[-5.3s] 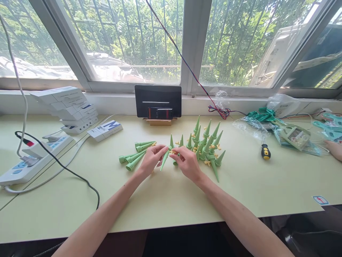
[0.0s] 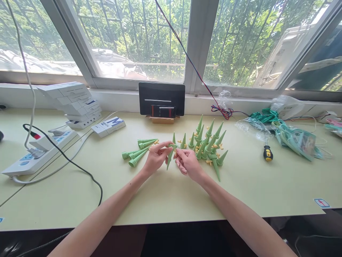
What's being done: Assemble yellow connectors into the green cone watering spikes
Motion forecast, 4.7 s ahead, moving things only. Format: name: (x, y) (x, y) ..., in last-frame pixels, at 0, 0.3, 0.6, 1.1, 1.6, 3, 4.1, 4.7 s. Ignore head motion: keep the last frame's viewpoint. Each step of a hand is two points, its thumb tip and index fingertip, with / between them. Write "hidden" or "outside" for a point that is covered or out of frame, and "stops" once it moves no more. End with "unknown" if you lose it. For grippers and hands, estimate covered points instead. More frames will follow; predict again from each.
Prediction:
left hand: (173, 148)/(174, 145) (173, 147)/(174, 144) (173, 147)/(175, 145) (173, 148)/(175, 146) (173, 148)/(175, 145) (174, 147)/(179, 144) (177, 149)/(180, 148) (176, 148)/(180, 147)

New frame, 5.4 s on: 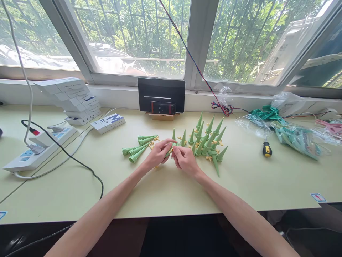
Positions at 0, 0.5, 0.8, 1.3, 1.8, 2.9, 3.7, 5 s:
left hand: (174, 144)/(178, 144) (173, 143)/(176, 143) (171, 142)/(173, 140) (172, 142)/(173, 142) (172, 144)/(172, 142) (172, 145)/(169, 146) (171, 146)/(170, 145) (165, 141)/(166, 141)
right hand: (174, 146)/(174, 159) (174, 146)/(175, 157) (175, 145)/(175, 153) (175, 145)/(176, 154) (175, 145)/(175, 153) (167, 157)/(176, 166) (164, 168)/(173, 173) (164, 165)/(168, 171)

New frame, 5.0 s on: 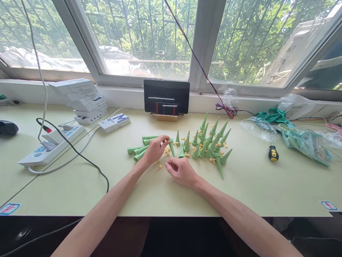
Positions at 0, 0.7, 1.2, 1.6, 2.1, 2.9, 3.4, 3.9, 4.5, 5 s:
green cone watering spike: (172, 148) (163, 140) (168, 147) (172, 151) (172, 160) stops
small yellow connector: (158, 163) (158, 163) (161, 172) (160, 165) (176, 147) (176, 146) (178, 147) hidden hidden hidden
left hand: (169, 141)/(170, 141) (161, 133)/(162, 134) (166, 138)/(167, 140) (171, 144)/(172, 145) (171, 148)/(173, 149) (175, 145)/(174, 150) (174, 145)/(171, 151) (173, 146)/(173, 148) (173, 149)/(173, 151) (173, 149)/(173, 151)
right hand: (167, 165)/(171, 171) (164, 170)/(158, 170) (164, 173)/(162, 175) (164, 168)/(161, 171) (178, 150)/(175, 149) (178, 148)/(177, 148) (180, 146)/(178, 149) (183, 145)/(181, 146) stops

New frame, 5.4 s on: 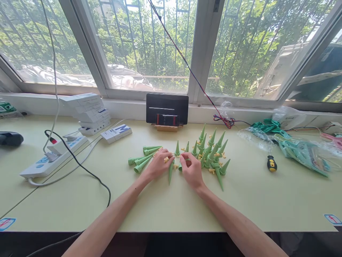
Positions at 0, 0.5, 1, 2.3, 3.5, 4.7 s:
green cone watering spike: (170, 172) (170, 172) (170, 172) (170, 172) (167, 165) (170, 166)
left hand: (174, 157)/(174, 161) (171, 137)/(172, 132) (178, 126)/(174, 123) (176, 159)/(175, 159) (170, 152)/(172, 154) (172, 154)/(173, 157)
right hand: (181, 157)/(180, 158) (178, 160)/(176, 162) (176, 161)/(174, 163) (180, 158)/(179, 159) (182, 156)/(181, 157) (178, 159)/(177, 160)

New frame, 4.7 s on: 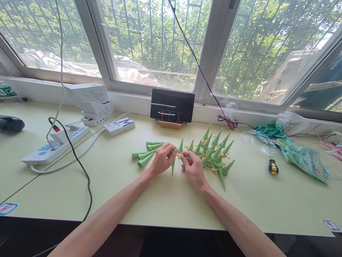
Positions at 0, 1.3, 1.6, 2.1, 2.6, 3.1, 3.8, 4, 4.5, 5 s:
right hand: (182, 156)/(181, 156) (182, 155)/(184, 165) (183, 154)/(184, 167) (180, 156)/(183, 168) (183, 154)/(182, 169) (182, 156)/(181, 153) (183, 154)/(184, 168) (184, 154)/(182, 160) (181, 156)/(180, 160) (182, 155)/(183, 166)

